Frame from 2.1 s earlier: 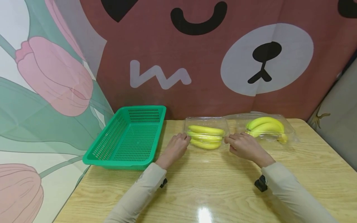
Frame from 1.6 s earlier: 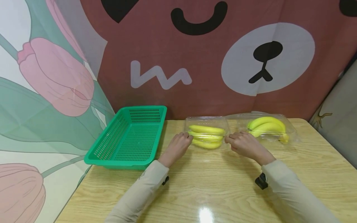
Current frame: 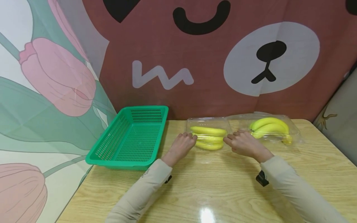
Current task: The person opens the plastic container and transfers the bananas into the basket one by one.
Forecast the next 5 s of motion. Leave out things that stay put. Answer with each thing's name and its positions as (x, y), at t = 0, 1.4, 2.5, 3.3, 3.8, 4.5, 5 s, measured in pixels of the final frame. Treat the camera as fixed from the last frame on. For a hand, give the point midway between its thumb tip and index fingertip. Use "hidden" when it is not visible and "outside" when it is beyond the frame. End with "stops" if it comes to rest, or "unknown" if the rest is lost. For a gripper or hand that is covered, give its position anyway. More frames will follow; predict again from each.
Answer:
left hand: (191, 140) (193, 139) (192, 140) (192, 140) (192, 138) (191, 133) (191, 128)
right hand: (233, 141) (233, 143) (234, 144) (233, 142) (233, 139) (233, 134) (233, 129)

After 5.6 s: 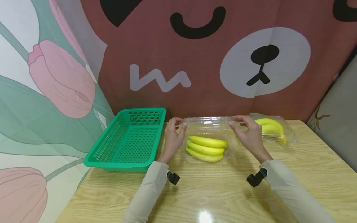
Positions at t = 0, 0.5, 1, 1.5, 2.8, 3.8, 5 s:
clear plastic clamshell container: (208, 141) (208, 140) (208, 139) (208, 138) (207, 137) (206, 134) (205, 133)
left hand: (186, 123) (184, 121) (184, 121) (185, 124) (185, 131) stops
right hand: (233, 122) (234, 119) (235, 118) (232, 121) (231, 129) stops

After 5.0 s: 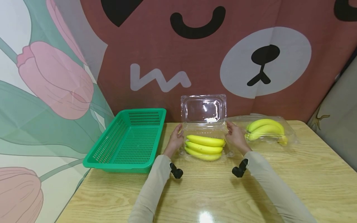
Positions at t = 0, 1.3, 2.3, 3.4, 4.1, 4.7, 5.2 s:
left hand: (184, 130) (184, 128) (193, 131) unknown
right hand: (230, 128) (229, 125) (228, 127) (228, 141) unknown

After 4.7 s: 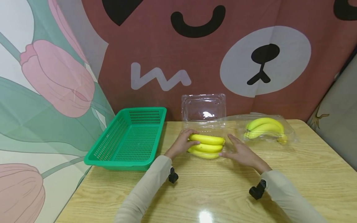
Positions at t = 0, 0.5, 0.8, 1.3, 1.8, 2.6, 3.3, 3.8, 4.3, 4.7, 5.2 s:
bunch of three yellow bananas: (206, 146) (205, 145) (204, 143) (203, 139) (201, 136) (192, 136) (179, 134) (168, 135) (155, 132) (147, 133) (140, 134)
left hand: (201, 138) (200, 136) (199, 134) (196, 131) (194, 128) (184, 129) (169, 129) (158, 130) (144, 129) (136, 131) (129, 133)

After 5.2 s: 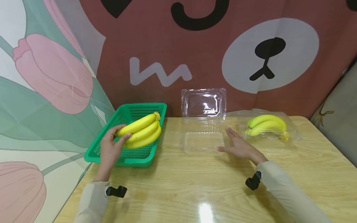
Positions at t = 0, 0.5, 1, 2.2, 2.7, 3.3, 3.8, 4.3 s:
bunch of three yellow bananas: (140, 132) (136, 134) (134, 138) (135, 144) (136, 145) (136, 147) stops
left hand: (129, 130) (125, 132) (123, 135) (127, 140) (128, 143) (129, 145) stops

